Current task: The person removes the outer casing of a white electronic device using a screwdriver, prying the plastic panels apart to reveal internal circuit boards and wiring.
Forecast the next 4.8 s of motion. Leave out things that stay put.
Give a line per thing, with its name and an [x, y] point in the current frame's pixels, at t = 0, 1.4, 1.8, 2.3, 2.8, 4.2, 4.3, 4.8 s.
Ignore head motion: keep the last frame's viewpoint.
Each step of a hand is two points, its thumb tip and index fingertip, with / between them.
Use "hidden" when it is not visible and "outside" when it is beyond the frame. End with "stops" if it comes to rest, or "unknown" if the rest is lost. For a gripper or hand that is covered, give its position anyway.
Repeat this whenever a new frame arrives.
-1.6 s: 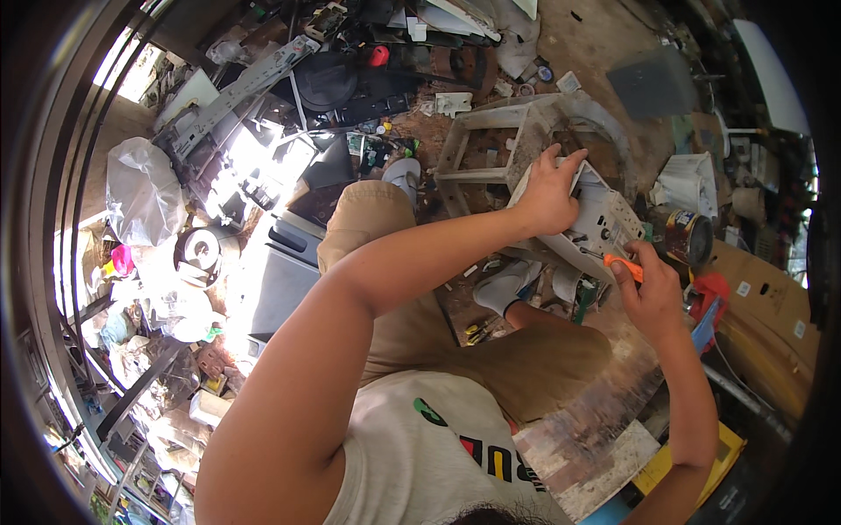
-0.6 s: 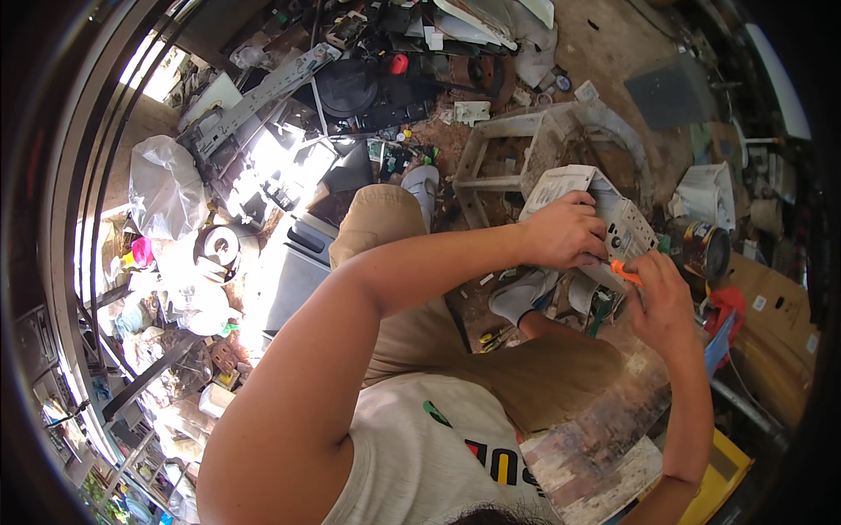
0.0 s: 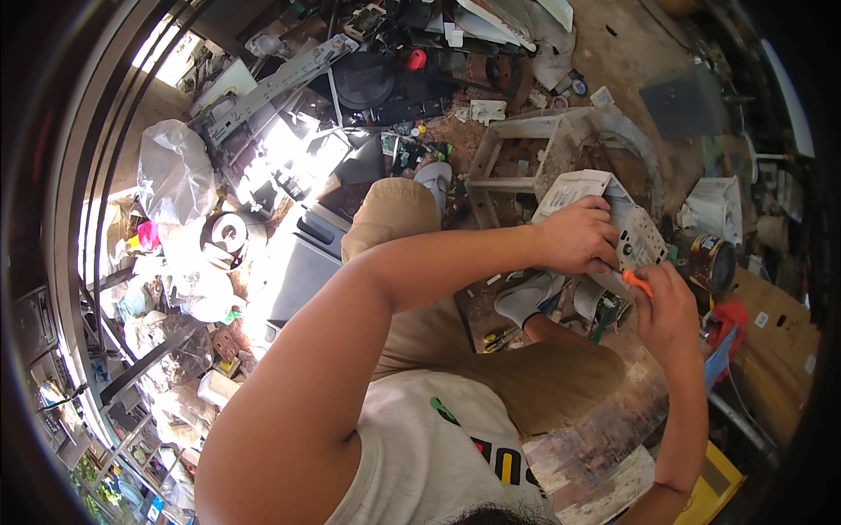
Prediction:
left hand: [601, 273]/[608, 267] [603, 271]/[609, 266] [606, 276]/[612, 266] [609, 276]/[612, 262] [605, 274]/[610, 260] [595, 272]/[606, 250] [595, 271]/[605, 250] [606, 252]/[627, 239]
right hand: [636, 297]/[641, 280] [643, 290]/[646, 272] [641, 289]/[642, 272] [651, 287]/[653, 270] [651, 298]/[651, 269] [639, 290]/[647, 258] [638, 289]/[644, 259] [650, 284]/[656, 249]

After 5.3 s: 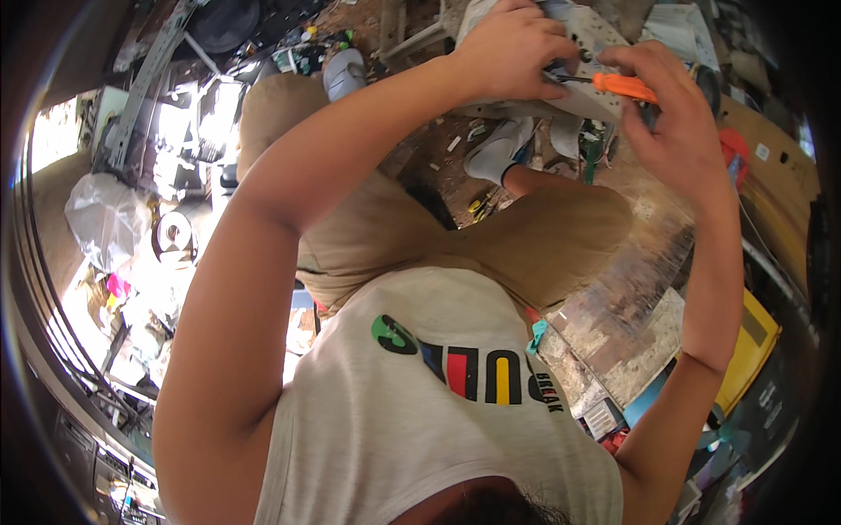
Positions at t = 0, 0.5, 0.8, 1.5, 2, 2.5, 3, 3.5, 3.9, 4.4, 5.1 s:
white plastic electronic device: [562, 55] [566, 55] [569, 50] [556, 45] [551, 41] [556, 39] [557, 41] [562, 48] stops
orange-handled screwdriver: [611, 83] [651, 84] [674, 36] [611, 12] outside [600, 9] [588, 9] [604, 9] [598, 18] [598, 12] [591, 7]
left hand: [555, 92]/[563, 63] [552, 87]/[560, 55] [549, 89]/[554, 58] [547, 97]/[563, 62] [547, 97]/[555, 71] [527, 89]/[551, 73] [527, 87]/[553, 73] [519, 34]/outside [509, 38]/outside [512, 33]/outside [514, 30]/outside
right hand: [611, 85]/[607, 42] [675, 104]/[667, 84] [699, 55]/[692, 25] [606, 0]/[618, 19] [614, 10]/outside [593, 4]/[613, 27] [620, 24]/[599, 1] [609, 13]/[606, 10] [600, 21]/[613, 34] [602, 12]/[604, 16] [611, 23]/outside

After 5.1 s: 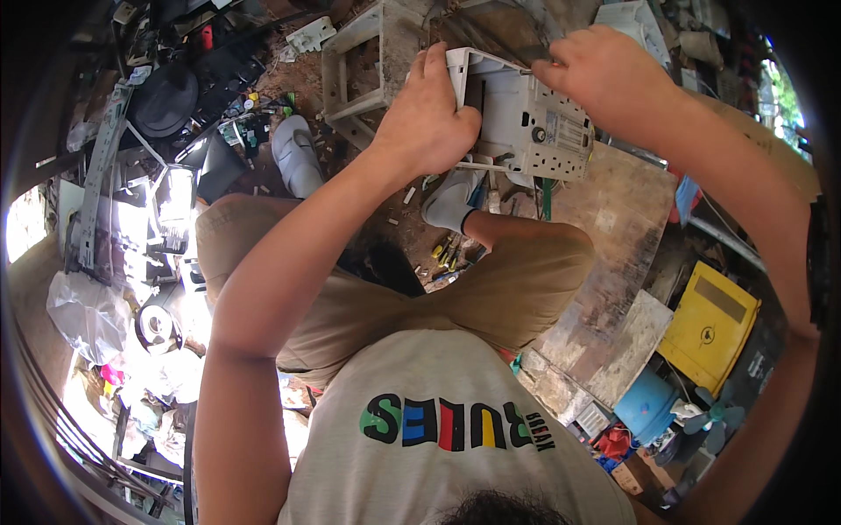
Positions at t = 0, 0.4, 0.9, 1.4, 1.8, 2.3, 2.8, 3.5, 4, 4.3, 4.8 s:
orange-handled screwdriver: [544, 70] [560, 75] [567, 72] [560, 73] [571, 71] [573, 72] [569, 70] [573, 70] stops
right hand: [566, 86]/[540, 60] [566, 79]/[574, 101] [575, 65]/[574, 67] [578, 81]/[560, 57] [576, 77]/[579, 63] [584, 59]/[583, 54] [577, 82]/[585, 60] [580, 79]/[587, 47] [583, 67]/[588, 44] [589, 75]/[598, 50] [590, 73]/[588, 47]

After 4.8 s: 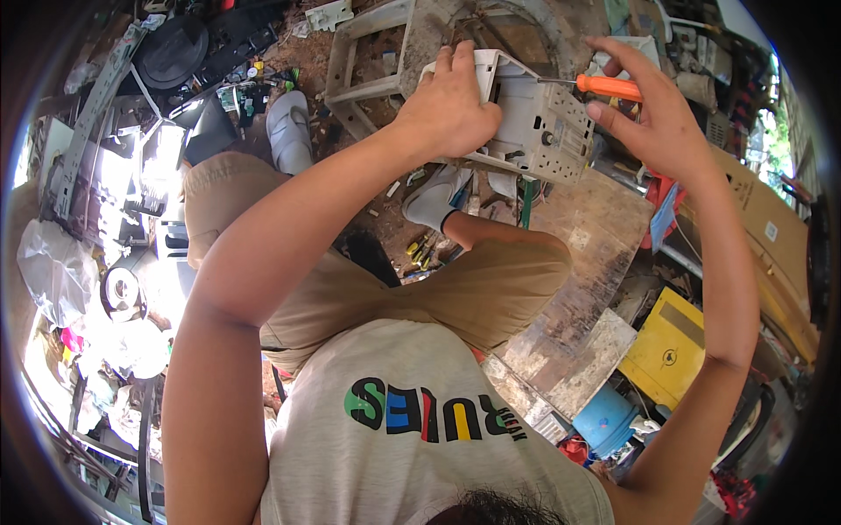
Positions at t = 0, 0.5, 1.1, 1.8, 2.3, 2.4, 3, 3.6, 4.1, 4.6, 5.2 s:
right hand: [603, 94]/[606, 72] [608, 94]/[616, 72] [605, 81]/[603, 66] [605, 80]/[610, 72] [610, 99]/[613, 81] [607, 96]/[611, 77] [601, 90]/[601, 70] [596, 78]/[606, 66] [611, 62]/[616, 42] [611, 62]/[617, 42] [618, 64]/[625, 41]

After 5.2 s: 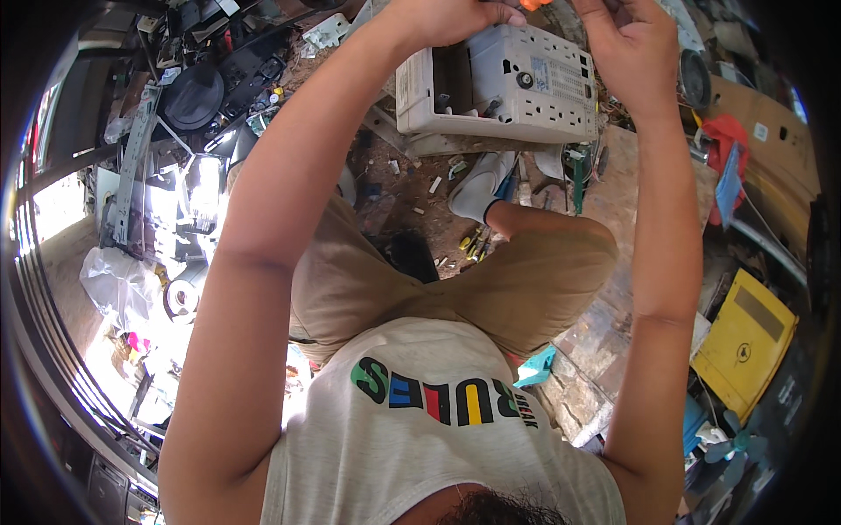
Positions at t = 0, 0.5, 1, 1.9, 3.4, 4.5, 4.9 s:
white plastic electronic device: [497, 84] [495, 84] [497, 83] [491, 86] [495, 89] [495, 109] [498, 108]
orange-handled screwdriver: [532, 4] outside outside outside outside [589, 197] [586, 211]
left hand: [513, 18]/[507, 9] [518, 24]/[517, 18] [515, 21]/[510, 11] [518, 20]/[514, 8] [524, 23]/[520, 9] [413, 98]/[421, 32] [413, 98]/[415, 32]
right hand: outside outside outside outside outside [613, 223]/[620, 209] [594, 243]/[606, 228]

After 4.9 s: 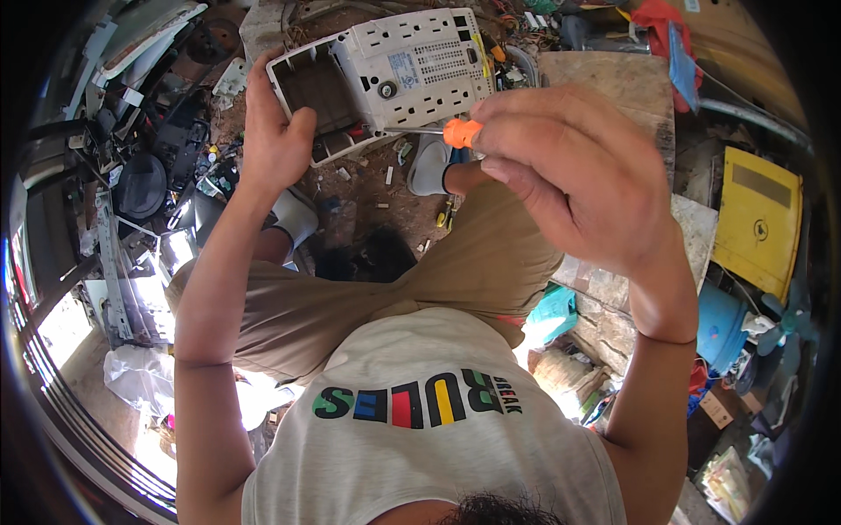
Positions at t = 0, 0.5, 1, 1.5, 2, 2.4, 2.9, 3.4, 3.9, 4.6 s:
white plastic electronic device: [384, 79] [383, 74] [381, 71] [379, 73] [380, 70] [378, 68] [379, 64] [376, 65] [378, 54] [375, 25]
orange-handled screwdriver: [460, 133] [399, 133] [409, 123] [400, 132] [394, 127] [392, 119] [345, 119] [382, 100] [598, 185] hidden
left hand: [300, 108]/[277, 50] [302, 103]/[279, 46] [316, 98]/[282, 46] [317, 102]/[284, 51] [317, 98]/[283, 46] [315, 96]/[281, 45] [311, 98]/[279, 47] [313, 86]/[281, 40] [302, 71]/[288, 50] outside
right hand: [493, 163]/[489, 140] [444, 169]/[425, 148] [437, 149]/[441, 120] [433, 173]/[416, 136] [428, 158]/[414, 117] [445, 158]/[414, 120] [397, 131]/[373, 86] [432, 90]/[393, 77] [592, 183]/[587, 177] [550, 200]/[555, 195]

